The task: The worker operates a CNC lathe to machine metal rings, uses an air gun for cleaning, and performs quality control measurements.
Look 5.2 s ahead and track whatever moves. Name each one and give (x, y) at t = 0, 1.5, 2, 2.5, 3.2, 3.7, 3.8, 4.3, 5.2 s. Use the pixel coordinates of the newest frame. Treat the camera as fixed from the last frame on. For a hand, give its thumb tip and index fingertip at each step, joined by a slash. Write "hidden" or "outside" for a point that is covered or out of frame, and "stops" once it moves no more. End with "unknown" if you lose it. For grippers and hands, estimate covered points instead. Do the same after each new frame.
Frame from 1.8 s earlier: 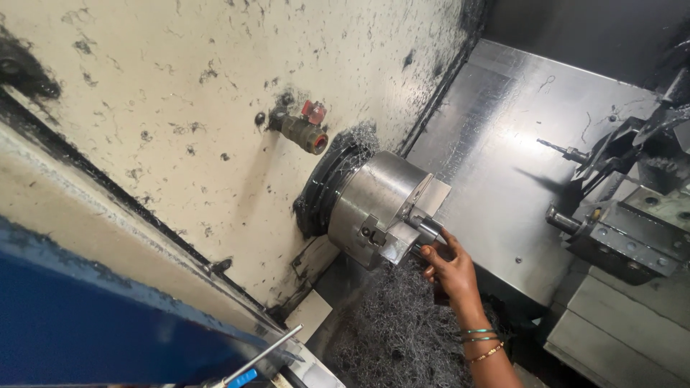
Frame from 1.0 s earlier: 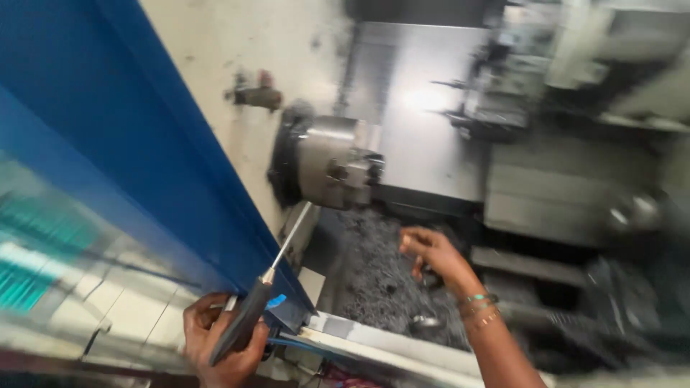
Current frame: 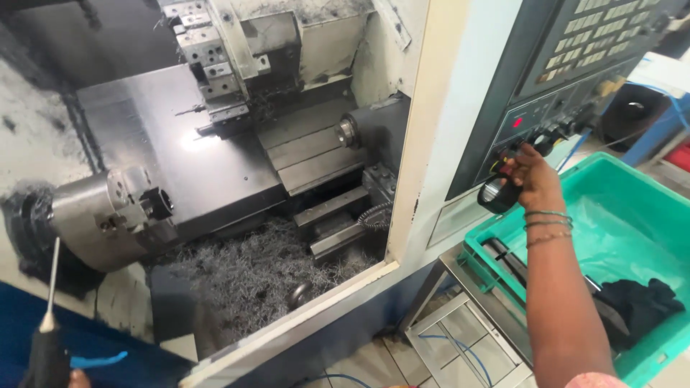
black air gun with metal nozzle: (49, 347) (390, 254) (410, 236) (302, 356) outside outside outside outside (443, 385)
blue sliding lathe door with window: (102, 350) (199, 117) (292, 106) (163, 380) stops
black metal ring with shiny bore: (497, 194) hidden hidden hidden outside outside outside outside outside
left hand: (72, 354)/(65, 351) (395, 273)/(382, 269) (420, 249)/(407, 237) (325, 381)/(324, 364) outside outside outside outside outside

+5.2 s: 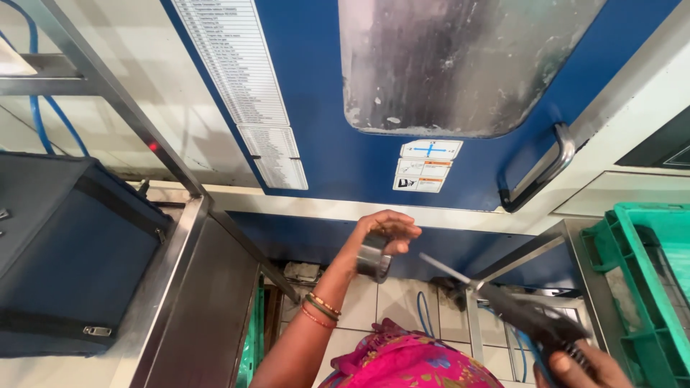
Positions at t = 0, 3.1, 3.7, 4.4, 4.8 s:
black metal ring with shiny bore: (373, 259) outside outside outside outside
left hand: (409, 246)/(413, 222) outside outside outside outside
right hand: (555, 351)/(549, 349) outside outside outside outside

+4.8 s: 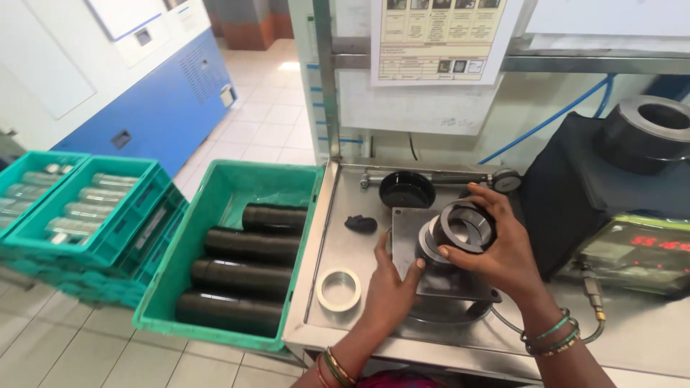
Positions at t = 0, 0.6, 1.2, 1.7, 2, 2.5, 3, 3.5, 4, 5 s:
black metal ring with shiny bore: (465, 230) (447, 227) (443, 229) (442, 232) (442, 232) (450, 231) (314, 187) (273, 231) (307, 221) (326, 217)
small black cloth piece: (361, 224) (361, 224) (361, 224) (361, 224) (361, 224) (361, 224) (361, 224) (352, 223) (346, 210) (353, 208)
left hand: (424, 260)/(387, 230) (419, 259)/(389, 232) (421, 260)/(390, 232) (421, 260)/(388, 230) (423, 254)/(388, 206) (460, 260)/(464, 196) (298, 161)/(322, 154) (255, 201)/(286, 208) (292, 190)/(315, 200) (325, 225)/(317, 197)
right hand: (443, 251)/(474, 186) (424, 240)/(456, 190) (417, 241)/(460, 202) (428, 246)/(452, 199) (443, 255)/(451, 197) (530, 340)/(530, 312) (354, 256)/(358, 250) (352, 219)/(359, 214) (354, 207)/(355, 207) (348, 212)/(347, 206)

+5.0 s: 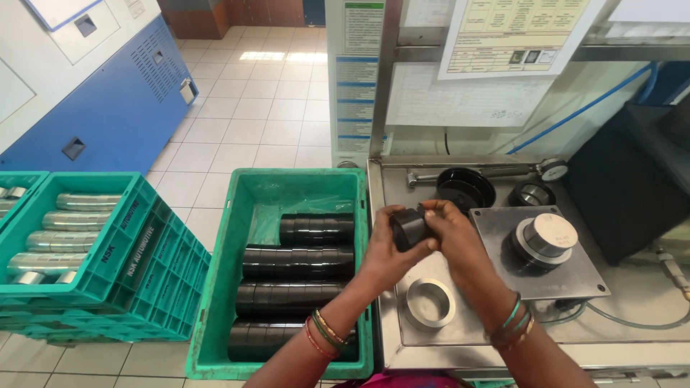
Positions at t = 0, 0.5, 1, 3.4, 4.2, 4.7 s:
black metal ring with shiny bore: (410, 228) (355, 253) (267, 218) hidden hidden hidden
small black cloth piece: (429, 214) (414, 197) (400, 220) hidden hidden hidden
left hand: (429, 241)/(401, 209) (340, 225)/(368, 247) (279, 231)/(271, 204) outside outside outside
right hand: (428, 220)/(422, 213) (429, 203)/(422, 195) (437, 250)/(432, 238) outside outside outside

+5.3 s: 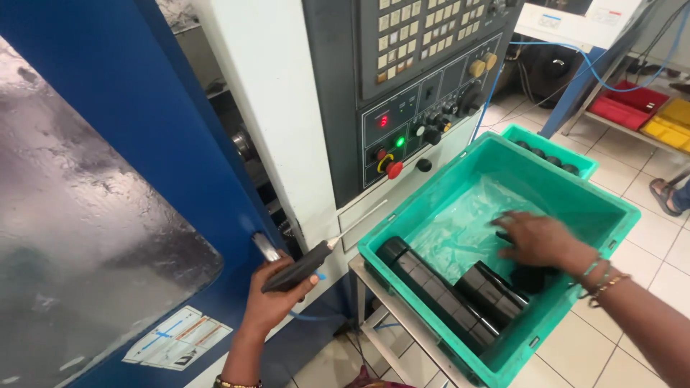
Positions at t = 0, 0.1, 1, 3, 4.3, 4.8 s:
black air gun with metal nozzle: (301, 267) (296, 269) (148, 367) outside (7, 359) outside
blue sliding lathe door with window: (102, 232) (88, 229) (37, 329) outside stops
black metal ring: hidden hidden hidden outside (3, 262) (16, 262)
black unmachined metal ring: (474, 279) (472, 272) (453, 216) (150, 257) outside (10, 217)
dark crumpled rag: (525, 264) (488, 246) (488, 246) hidden hidden hidden
left hand: (317, 278)/(306, 277) (311, 281)/(303, 279) (167, 370)/(156, 372) outside (93, 371)/(73, 383) (79, 360)/(64, 364)
right hand: (498, 256)/(495, 232) (473, 284)/(472, 265) (465, 205)/(461, 213) (158, 257)/(146, 242) (18, 194)/outside (33, 194)/(10, 224)

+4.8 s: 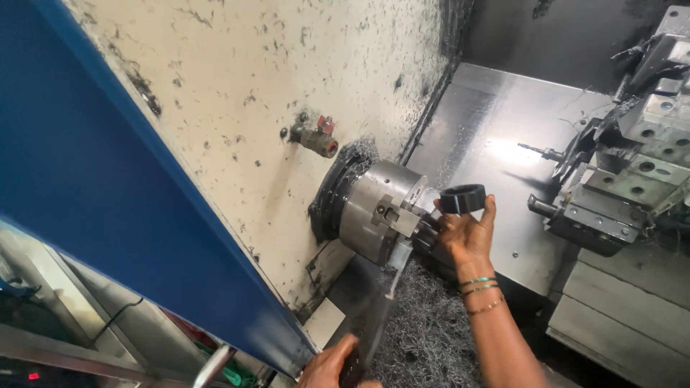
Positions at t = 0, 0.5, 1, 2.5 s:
black air gun with metal nozzle: (372, 329) (449, 320) (401, 305) (418, 341)
black metal ring: (427, 234) (490, 342) (503, 361) (441, 265)
black unmachined metal ring: (463, 198) (537, 301) (541, 323) (466, 227)
left hand: (374, 372)/(363, 339) (452, 342)/(436, 332) (421, 326)/(387, 299) outside/(406, 347)
right hand: (496, 201)/(453, 197) (581, 306)/(529, 287) (588, 331)/(536, 308) (498, 226)/(453, 223)

